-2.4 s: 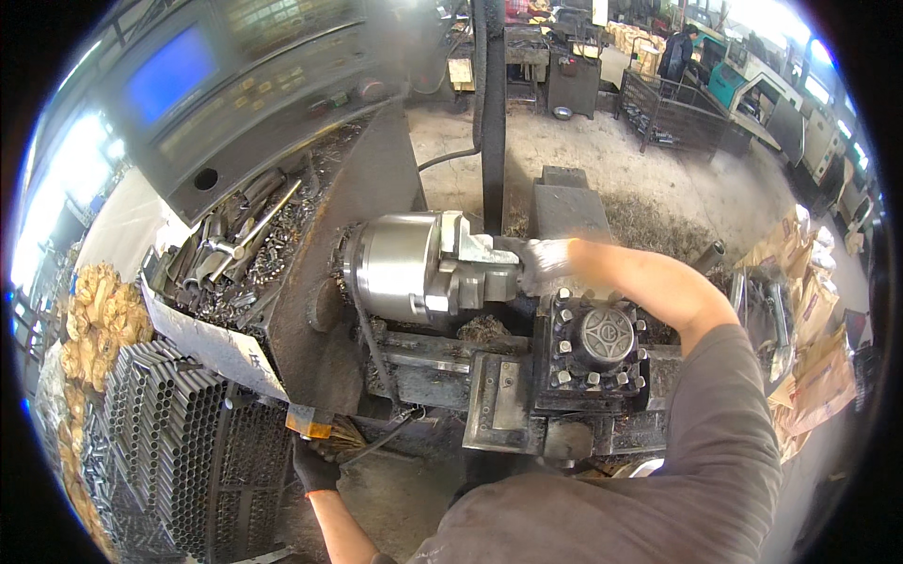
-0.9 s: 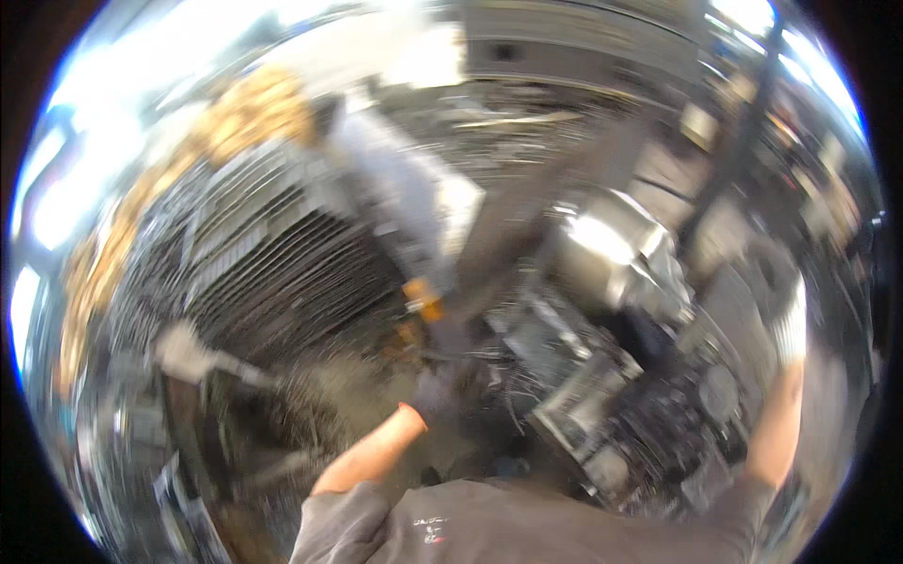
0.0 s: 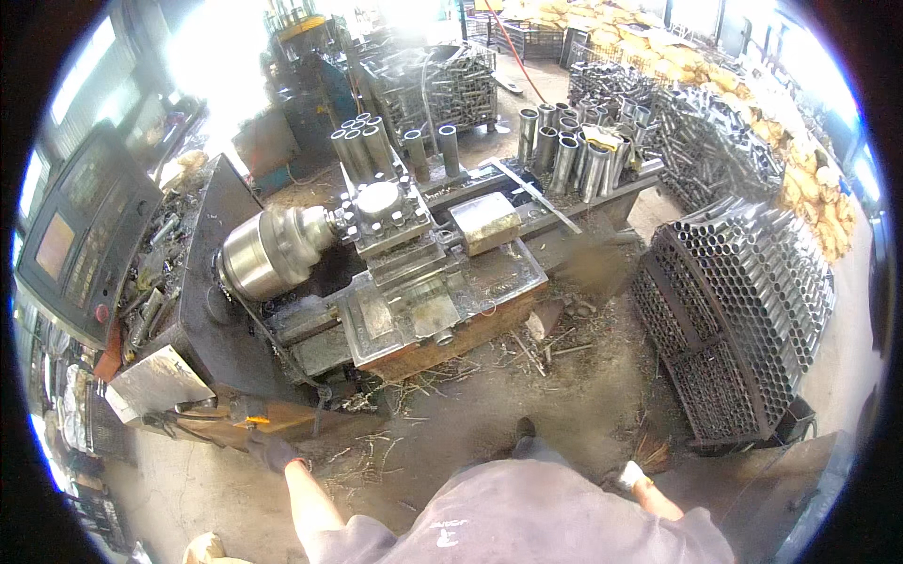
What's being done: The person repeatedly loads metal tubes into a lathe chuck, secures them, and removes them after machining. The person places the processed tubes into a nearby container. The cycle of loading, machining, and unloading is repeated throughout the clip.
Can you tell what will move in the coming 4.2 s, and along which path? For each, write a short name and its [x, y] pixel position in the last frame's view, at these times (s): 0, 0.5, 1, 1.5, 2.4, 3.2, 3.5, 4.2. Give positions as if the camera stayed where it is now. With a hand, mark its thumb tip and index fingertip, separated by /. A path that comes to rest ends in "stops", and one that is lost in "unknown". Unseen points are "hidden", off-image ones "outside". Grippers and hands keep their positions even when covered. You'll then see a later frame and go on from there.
steel tube: [333, 221] [333, 221] [333, 221] [333, 221] [333, 221] [333, 221] [333, 221] [373, 222]
steel tube: hidden hidden [780, 335] [780, 333] [343, 333] [359, 303] stops
steel tube: hidden hidden [785, 344] [781, 349] [476, 312] [420, 284] stops
left hand: [252, 432]/[251, 435] [370, 385]/[360, 377] [540, 376]/[533, 377] [567, 362]/[560, 362] [395, 329]/[385, 325] [383, 327]/[352, 306] [343, 383]/[321, 371] [345, 220]/[338, 202]
right hand: [605, 480]/[604, 478] [646, 396]/[651, 394] [766, 343]/[782, 351] [779, 353]/[776, 350] [500, 349]/[473, 324] [359, 223]/[356, 214] [303, 204]/[299, 193] [378, 228]/[376, 233]

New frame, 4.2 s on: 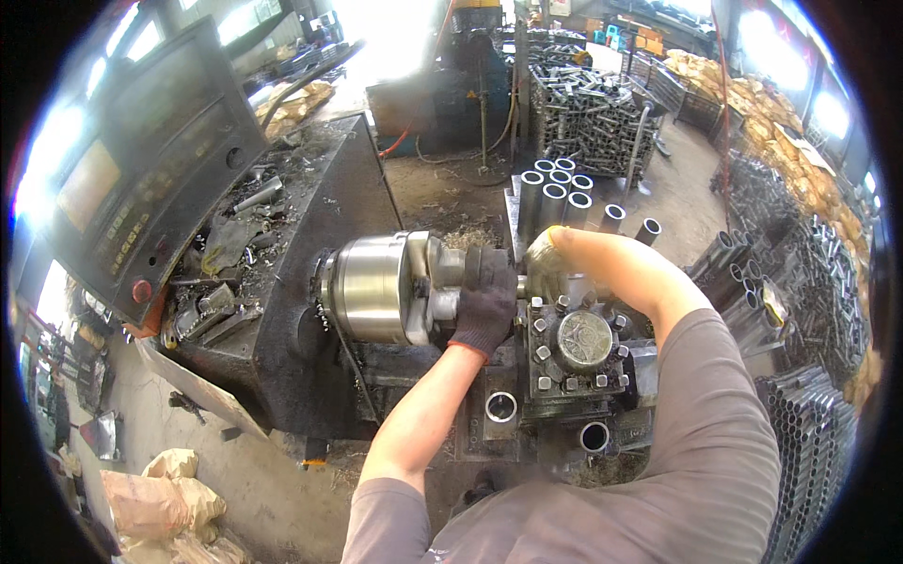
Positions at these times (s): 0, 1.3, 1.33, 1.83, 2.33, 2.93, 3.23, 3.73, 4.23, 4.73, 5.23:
steel tube: [526, 286] hidden hidden hidden [562, 281] [562, 281] [625, 269] [731, 384] [624, 516] outside outside
steel tube: [499, 413] [526, 286] [523, 287] [523, 292] [498, 282] [501, 291] [501, 291] [501, 291] [501, 291] [501, 291] hidden
left hand: [507, 287]/[507, 262] [448, 387]/[439, 375] [444, 398]/[439, 389] [292, 470]/[314, 475] [285, 470]/[302, 477] [295, 481]/[293, 485] [251, 422]/[226, 415] [195, 250]/[165, 226] [554, 539]/[550, 491] outside outside
right hand: [525, 291]/[520, 294] [570, 281]/[570, 270] [566, 286]/[566, 275] [558, 303]/[557, 295] [499, 300]/[483, 275] [587, 284]/[583, 270] [612, 251]/[623, 230] [732, 366]/[745, 327] [596, 536]/[594, 498] outside/[466, 557] outside

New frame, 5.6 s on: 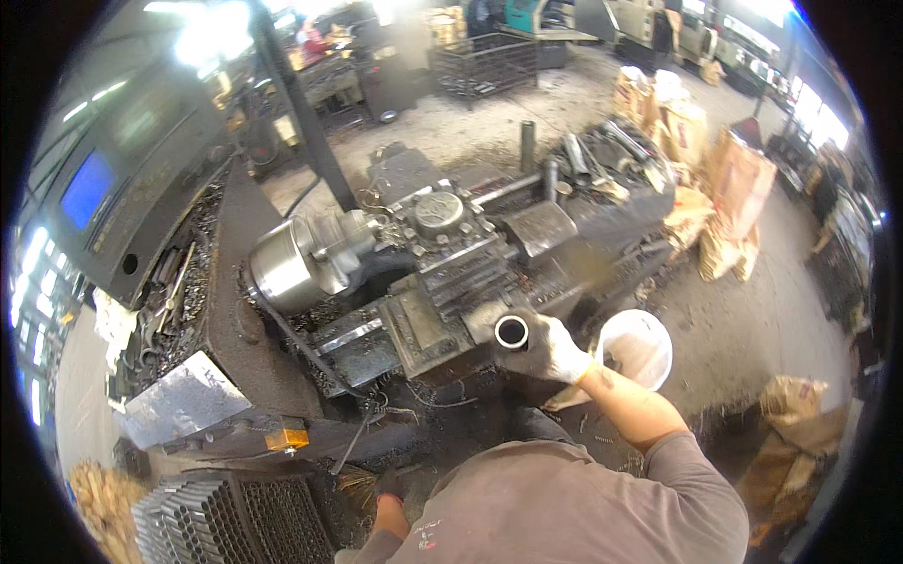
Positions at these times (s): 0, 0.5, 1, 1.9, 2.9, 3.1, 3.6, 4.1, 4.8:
steel tube: [374, 226] [374, 226] [374, 226] [386, 236] [615, 240] [641, 322] hidden hidden hidden
steel tube: [511, 337] [487, 306] [487, 306] [487, 306] [487, 306] [487, 306] [448, 270] [400, 222] [372, 220]
left hand: [395, 477]/[389, 474] [293, 465]/[284, 473] [360, 465]/[358, 465] [402, 391]/[390, 389] [373, 240]/[362, 217] [374, 235]/[363, 211] [397, 374]/[385, 368] [300, 467]/[298, 458] [296, 463]/[290, 466]
right hand: [503, 356]/[502, 324] [509, 278]/[497, 267] [393, 217]/[384, 226] [398, 224]/[396, 224] [607, 272]/[614, 265] [629, 326]/[635, 311] [460, 268]/[445, 247] [439, 217]/[441, 210] [424, 189]/[406, 163]

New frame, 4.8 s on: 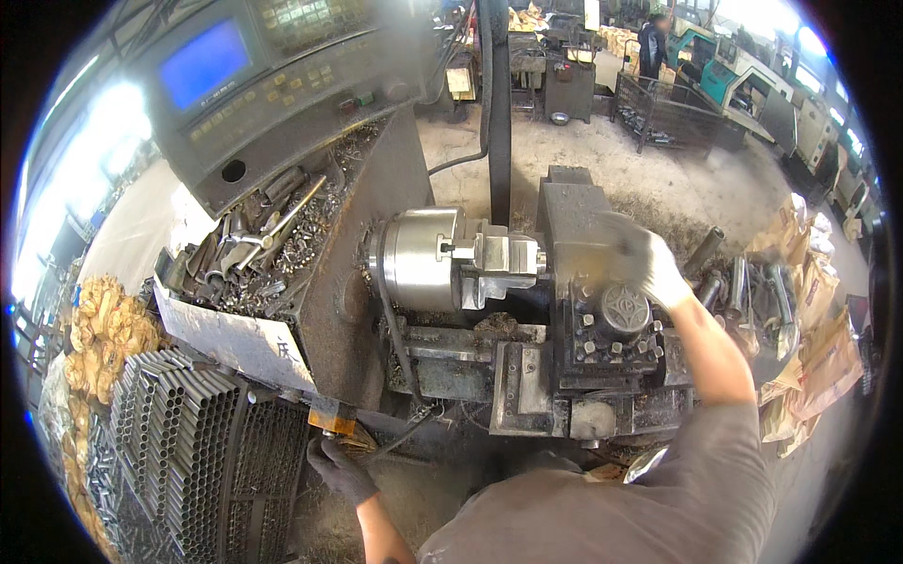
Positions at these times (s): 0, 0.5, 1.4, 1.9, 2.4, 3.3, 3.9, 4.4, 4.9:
left hand: [327, 439]/[318, 435] [369, 140]/[338, 100] outside outside outside outside outside outside outside
right hand: [612, 260]/[606, 219] [685, 447]/[687, 450] [481, 441]/[480, 437] [384, 499]/[383, 498] [359, 532]/[361, 530] outside unknown

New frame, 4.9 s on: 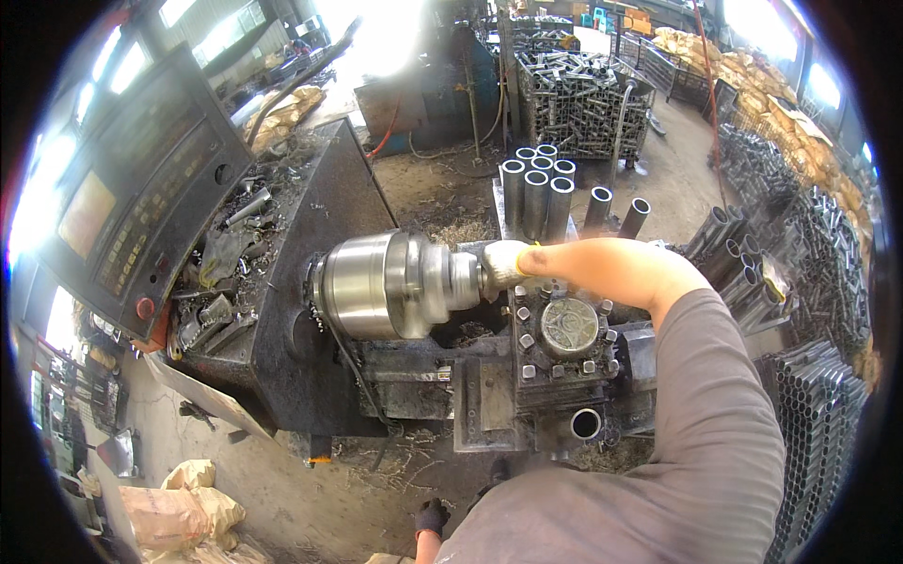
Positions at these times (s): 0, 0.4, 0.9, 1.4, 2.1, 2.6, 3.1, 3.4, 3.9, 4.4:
steel tube: [484, 278] [500, 278] [546, 273] [546, 273] [546, 273] [546, 273] [546, 273] [638, 233] [647, 428] [511, 516]
steel tube: [573, 427] [573, 427] [573, 427] [565, 423] [517, 274] [478, 268] [489, 282] stops
left hand: [450, 510]/[440, 502] [452, 523]/[446, 519] [425, 509]/[422, 504] [438, 498]/[437, 498] [340, 481]/[350, 482] [296, 472]/[313, 478] [298, 471]/[299, 471] [204, 315]/[176, 298] [447, 439]/[435, 396] [491, 542]/[480, 536]
right hand: [493, 296]/[498, 281] [539, 278]/[532, 274] [635, 294]/[628, 278] [555, 439]/[566, 413] [562, 286]/[558, 274] [482, 287]/[461, 254] [586, 264]/[585, 257] [635, 233]/[642, 222] [624, 446]/[625, 435] [511, 539]/[499, 527]

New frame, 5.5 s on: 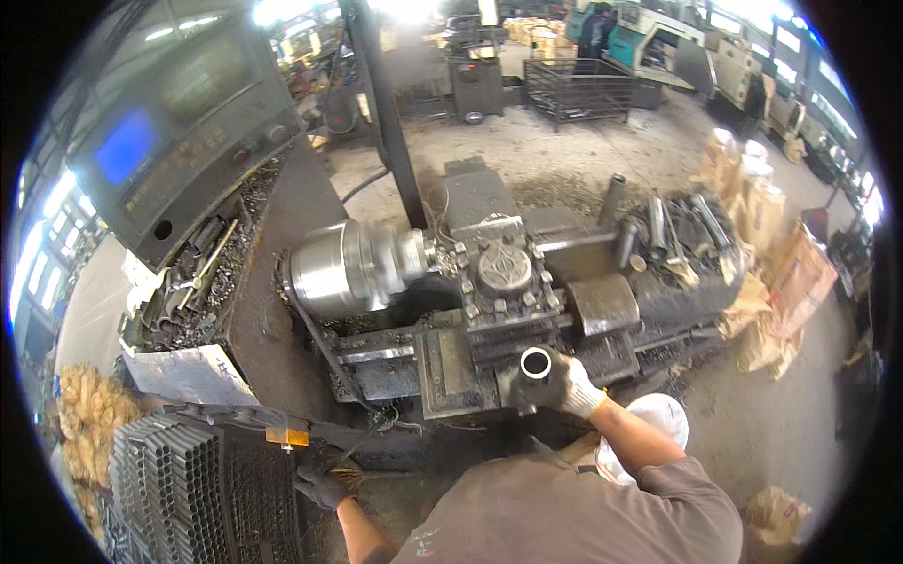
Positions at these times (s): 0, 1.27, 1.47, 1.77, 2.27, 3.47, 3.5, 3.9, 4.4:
steel tube: [532, 371] [533, 385] [533, 385] [533, 385] [533, 385] [516, 371] [505, 362] [472, 223] [468, 259]
left hand: [299, 469]/[297, 473] [411, 507]/[408, 506] [414, 498]/[411, 497] [421, 496]/[418, 495] [427, 501]/[425, 500] [425, 495]/[422, 485] [424, 500]/[420, 490] [402, 496]/[397, 497] [304, 469]/[304, 466]
right hand: [519, 386]/[526, 355] [490, 226]/[482, 207] [550, 169]/[555, 160] [451, 260]/[450, 253] [476, 254]/[478, 246] [513, 367]/[508, 341] [515, 359]/[506, 330] [507, 233]/[508, 216] [509, 259]/[507, 251]

